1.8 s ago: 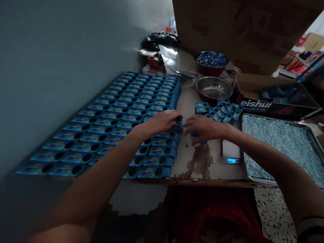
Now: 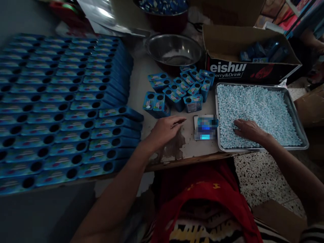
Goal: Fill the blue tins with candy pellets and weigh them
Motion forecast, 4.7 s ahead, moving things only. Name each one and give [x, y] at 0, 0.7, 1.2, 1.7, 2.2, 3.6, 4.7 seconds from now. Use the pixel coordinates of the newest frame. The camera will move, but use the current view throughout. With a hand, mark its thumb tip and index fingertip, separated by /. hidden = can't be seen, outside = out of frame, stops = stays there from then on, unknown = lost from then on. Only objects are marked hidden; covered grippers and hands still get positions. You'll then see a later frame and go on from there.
blue candy tin: [207, 124] [206, 123] [226, 111] [233, 115] [241, 116] [237, 115] [203, 118]
left hand: [183, 124]/[188, 120] [201, 132]/[199, 112] [228, 119]/[224, 107] [238, 122]/[235, 110] [244, 120]/[236, 111] [240, 121]/[233, 111] [178, 122]/[174, 117]
right hand: [236, 130]/[236, 128] [241, 125]/[242, 125] [244, 113]/[243, 111] [249, 115]/[241, 111] [273, 108]/[279, 104] [252, 106]/[248, 106] [240, 117]/[243, 115]

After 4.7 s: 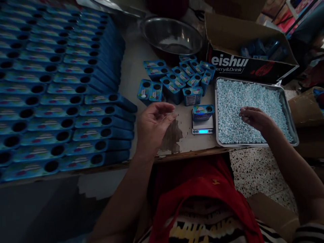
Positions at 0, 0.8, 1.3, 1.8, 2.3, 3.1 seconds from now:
left hand: [178, 114]/[173, 108] [184, 120]/[178, 107] [179, 120]/[177, 110] [181, 112]/[180, 104] [198, 107]/[197, 104] [204, 108]/[206, 104]
right hand: [239, 113]/[242, 111] [218, 105]/[221, 106] [214, 110]/[207, 107] [216, 99]/[218, 98] [238, 115]/[238, 112] [219, 110]/[219, 107]

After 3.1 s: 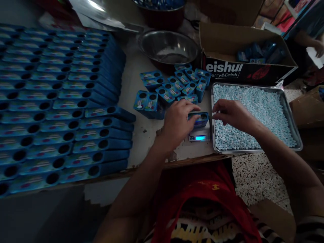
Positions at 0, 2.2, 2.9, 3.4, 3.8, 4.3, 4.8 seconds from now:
blue candy tin: [198, 119] [166, 142] [189, 145] [82, 67] [117, 95] [112, 101] [112, 101]
blue candy tin: [188, 99] hidden [201, 121] [201, 121] [201, 121] [201, 121] [201, 111]
left hand: [198, 115]/[200, 111] [171, 149]/[165, 138] [193, 151]/[190, 140] [95, 78]/[71, 52] [123, 92]/[113, 90] [185, 110]/[201, 113] [201, 116]/[204, 110]

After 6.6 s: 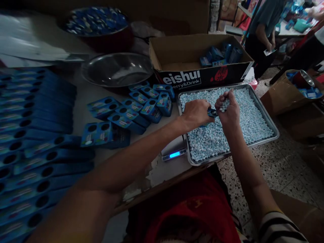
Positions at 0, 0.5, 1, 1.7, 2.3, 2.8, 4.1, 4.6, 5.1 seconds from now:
blue candy tin: [211, 113] [210, 113] [160, 136] [163, 140] [163, 140] [163, 140] [193, 125] [163, 138] [165, 139]
handful of candy pellets: [224, 106] [234, 108] hidden hidden hidden hidden hidden hidden hidden
left hand: [212, 120]/[208, 113] [217, 121]/[214, 109] [172, 138]/[165, 129] [127, 163]/[124, 156] [121, 164]/[121, 155] [153, 152]/[141, 137] [187, 124]/[196, 122] [165, 141]/[156, 133] [149, 154]/[138, 141]
right hand: [232, 83]/[226, 95] [239, 96]/[238, 100] [208, 107]/[210, 109] [210, 137]/[209, 136] [169, 136]/[167, 131] [182, 129]/[182, 128] [201, 116]/[198, 119] [198, 122]/[196, 121] [180, 128]/[178, 127]

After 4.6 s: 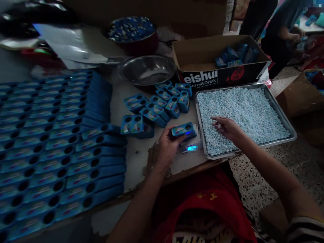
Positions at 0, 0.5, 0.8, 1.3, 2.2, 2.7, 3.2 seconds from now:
blue candy tin: [183, 132] [184, 132] [184, 132] [184, 132] [170, 118] [97, 110] [110, 122]
blue candy tin: [137, 126] [137, 126] [137, 126] [137, 126] [137, 126] [135, 129] [182, 133]
left hand: [185, 134]/[176, 127] [171, 145]/[162, 133] [154, 151]/[145, 142] [154, 153]/[147, 144] [161, 123]/[167, 113] [93, 110]/[96, 99] [115, 123]/[117, 116]
right hand: [213, 119]/[212, 118] [200, 123]/[198, 121] [193, 123]/[191, 122] [178, 121]/[185, 123] [196, 116]/[195, 116] [141, 127]/[144, 127] [188, 132]/[193, 133]

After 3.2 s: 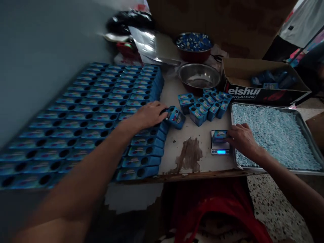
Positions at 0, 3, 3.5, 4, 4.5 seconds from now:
left hand: [169, 114]/[169, 109] [209, 151]/[205, 139] [211, 145]/[204, 132] [216, 143]/[210, 127] [220, 141]/[216, 127]
right hand: [225, 137]/[228, 139] [273, 130]/[277, 135] [278, 128]/[279, 127] [255, 128]/[256, 131] [233, 133]/[233, 135]

